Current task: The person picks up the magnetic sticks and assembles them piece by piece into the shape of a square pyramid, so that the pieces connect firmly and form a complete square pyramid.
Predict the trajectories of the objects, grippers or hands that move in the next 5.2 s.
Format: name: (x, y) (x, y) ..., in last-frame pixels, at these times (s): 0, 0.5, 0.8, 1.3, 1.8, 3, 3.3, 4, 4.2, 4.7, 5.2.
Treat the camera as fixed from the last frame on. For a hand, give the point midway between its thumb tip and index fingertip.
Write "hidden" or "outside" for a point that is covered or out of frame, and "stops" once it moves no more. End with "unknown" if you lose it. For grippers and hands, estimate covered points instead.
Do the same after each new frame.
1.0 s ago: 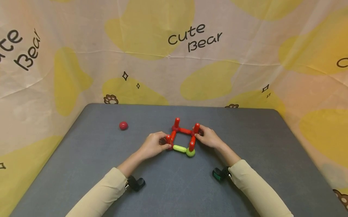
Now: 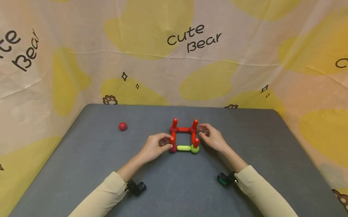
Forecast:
left hand: (170, 143) (172, 143) (173, 143) (176, 141) (178, 140) (171, 123) (174, 123) (175, 125) (175, 126) (176, 129) (177, 131)
right hand: (197, 130) (194, 143) (192, 143) (189, 140) (187, 139) (195, 124) (192, 125) (191, 125) (190, 126) (187, 129) (187, 131)

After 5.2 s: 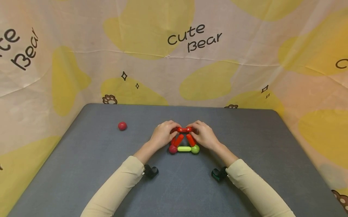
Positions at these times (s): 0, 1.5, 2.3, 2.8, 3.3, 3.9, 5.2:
red magnetic ball: (122, 126) (122, 126) (122, 126) (122, 126) (122, 126) (122, 126) (135, 122)
left hand: (177, 131) (178, 131) (178, 131) (167, 128) (142, 119) (123, 122) (134, 122)
right hand: (187, 131) (194, 128) (192, 133) stops

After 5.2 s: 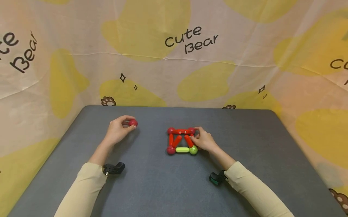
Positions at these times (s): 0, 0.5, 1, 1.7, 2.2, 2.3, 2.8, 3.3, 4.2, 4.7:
red magnetic ball: (133, 124) (152, 123) (173, 128) (183, 131) (183, 132) (182, 132) (182, 132) (182, 132) (183, 131) (182, 129)
left hand: (133, 123) (152, 124) (172, 128) (183, 132) (182, 132) (182, 132) (182, 132) (181, 133) (168, 145) (169, 142)
right hand: (190, 133) (190, 134) (190, 133) (190, 134) (190, 134) (190, 134) (190, 133) (190, 133) (191, 144) (190, 141)

